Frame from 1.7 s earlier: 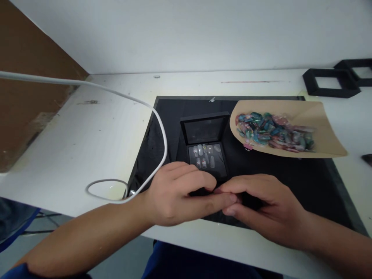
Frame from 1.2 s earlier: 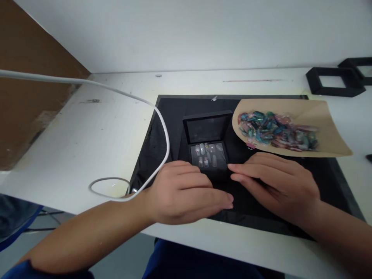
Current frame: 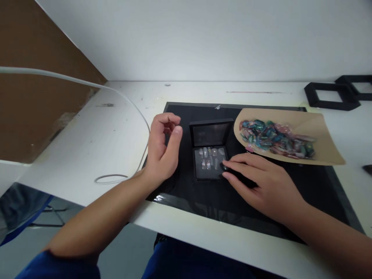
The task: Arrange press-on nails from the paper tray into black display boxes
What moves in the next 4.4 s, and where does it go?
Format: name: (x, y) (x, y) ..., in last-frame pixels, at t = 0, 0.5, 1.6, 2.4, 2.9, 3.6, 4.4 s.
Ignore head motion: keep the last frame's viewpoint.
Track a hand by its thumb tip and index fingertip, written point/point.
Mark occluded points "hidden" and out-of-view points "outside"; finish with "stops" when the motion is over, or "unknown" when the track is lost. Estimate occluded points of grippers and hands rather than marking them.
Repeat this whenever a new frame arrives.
black display box with pale nails: (210, 152) (217, 155) (218, 166) (177, 123) (95, 115) (82, 121) (71, 118)
left hand: (178, 128)/(180, 119) (197, 151)/(207, 154) (219, 198)/(227, 167) (166, 133)/(179, 120) (107, 120)/(100, 113) (94, 121)/(85, 115) (226, 123)/(225, 111)
right hand: (229, 172)/(223, 164) (238, 172)/(259, 134) (225, 183)/(230, 188) (233, 180)/(225, 180) (233, 184)/(226, 184) (231, 185)/(224, 186) (328, 185)/(367, 163)

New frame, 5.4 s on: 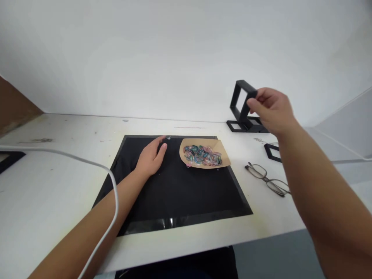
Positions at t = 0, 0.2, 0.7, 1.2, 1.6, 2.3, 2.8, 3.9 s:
black display box with clear window: (243, 101) (204, 146) (163, 173) (179, 181) (177, 169) (181, 163) (190, 164) (181, 187)
left hand: (166, 144)/(166, 135) (172, 153)/(161, 129) (164, 179)/(153, 188) unknown
right hand: (245, 102)/(242, 105) (223, 146)/(225, 143) (184, 162)/(187, 143) (179, 193)/(176, 151) (171, 197)/(186, 146) (177, 187)/(201, 141) (202, 174)/(174, 160) (183, 187)/(173, 163)

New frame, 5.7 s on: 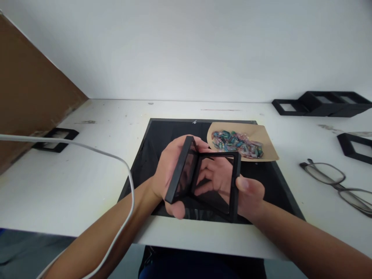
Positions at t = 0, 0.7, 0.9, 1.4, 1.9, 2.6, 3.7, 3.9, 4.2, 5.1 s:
black display box with clear window: (203, 178) (174, 179) (188, 181) (190, 169) (188, 166) (188, 157) stops
blue-teal press-on nail: hidden hidden hidden hidden hidden (240, 130) (198, 181) (201, 176) (200, 179) (196, 185)
left hand: (194, 215)/(198, 140) (153, 148)/(184, 135) (182, 146)/(185, 143) (189, 153)/(185, 138) (187, 148)/(185, 132) (177, 162)/(187, 162) (206, 187)/(194, 158) (206, 184)/(188, 159) (206, 184)/(198, 179) (194, 186)/(192, 186)
right hand: (236, 181)/(202, 156) (200, 201)/(197, 184) (197, 190)/(193, 188) (211, 196)/(196, 174) (228, 137)/(227, 134) (243, 127)/(240, 135) (204, 183)/(196, 184) (206, 181)/(200, 183) (202, 186)/(197, 187) (194, 187)/(191, 187)

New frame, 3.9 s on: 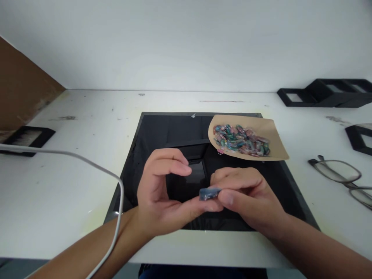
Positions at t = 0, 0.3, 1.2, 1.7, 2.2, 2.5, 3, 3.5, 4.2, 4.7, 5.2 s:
blue-teal press-on nail: (209, 193) (208, 198) (203, 196) (193, 187) (186, 180) (183, 183) (183, 185) (183, 181) hidden hidden hidden
left hand: (216, 202)/(192, 171) (218, 206)/(205, 198) (199, 198)/(196, 200) (184, 177)/(183, 182) (182, 186)/(187, 177) (178, 187)/(186, 184) (184, 188)/(182, 186) (183, 187)/(179, 187) (181, 181)/(188, 167) (177, 171)/(184, 165) (173, 170)/(185, 170)
right hand: (217, 200)/(210, 205) (211, 206)/(206, 211) (198, 198)/(194, 196) (193, 197)/(185, 189) (190, 201)/(182, 189) (189, 201)/(182, 192) (191, 202)/(183, 191) (190, 202)/(182, 187) (198, 190)/(181, 182) (192, 195)/(181, 185) (193, 199)/(182, 192)

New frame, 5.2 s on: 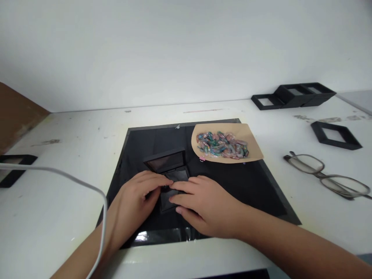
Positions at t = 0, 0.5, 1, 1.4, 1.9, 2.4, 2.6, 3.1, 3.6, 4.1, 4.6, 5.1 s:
blue-teal press-on nail: hidden hidden hidden hidden (228, 139) (229, 133) (225, 150) (178, 203) (177, 202) (176, 203) (183, 195) (190, 187)
left hand: (158, 183)/(171, 182) (157, 185)/(171, 184) (158, 188)/(169, 186) (159, 187)/(168, 183) (160, 188)/(168, 179) (160, 186)/(166, 168) (160, 184)/(166, 168) (177, 210)/(177, 182) (179, 205)/(179, 197) (174, 204)/(178, 195) (171, 193)/(176, 188) (132, 174)/(135, 167)
right hand: (178, 210)/(169, 204) (231, 143)/(223, 141) (227, 147)/(224, 146) (231, 150)/(231, 153) (230, 139)/(227, 141) (228, 132)/(229, 137) (217, 152)/(219, 159) (171, 198)/(181, 210) (169, 202)/(176, 211) (173, 212)/(164, 215) (174, 192)/(169, 202) (191, 178)/(194, 188)

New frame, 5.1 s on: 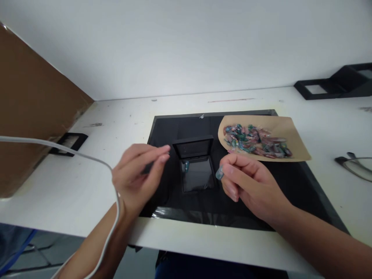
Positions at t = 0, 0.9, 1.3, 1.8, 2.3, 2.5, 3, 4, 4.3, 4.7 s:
blue-teal press-on nail: (220, 174) (203, 175) (204, 171) (198, 167) (196, 168) stops
left hand: (164, 154)/(168, 148) (178, 159)/(176, 155) (189, 175)/(183, 167) (192, 174)/(192, 174) (194, 171)/(192, 163) (194, 170)/(191, 163) (194, 171)/(191, 159) (193, 174)/(194, 163) stops
right hand: (222, 165)/(222, 175) (203, 171)/(207, 175) (207, 174)/(208, 171) (205, 170)/(204, 172) (204, 172)/(197, 170) (201, 174)/(196, 170) (206, 178)/(200, 175) (240, 138)/(231, 127) (237, 142)/(229, 137) (244, 143)/(241, 143)

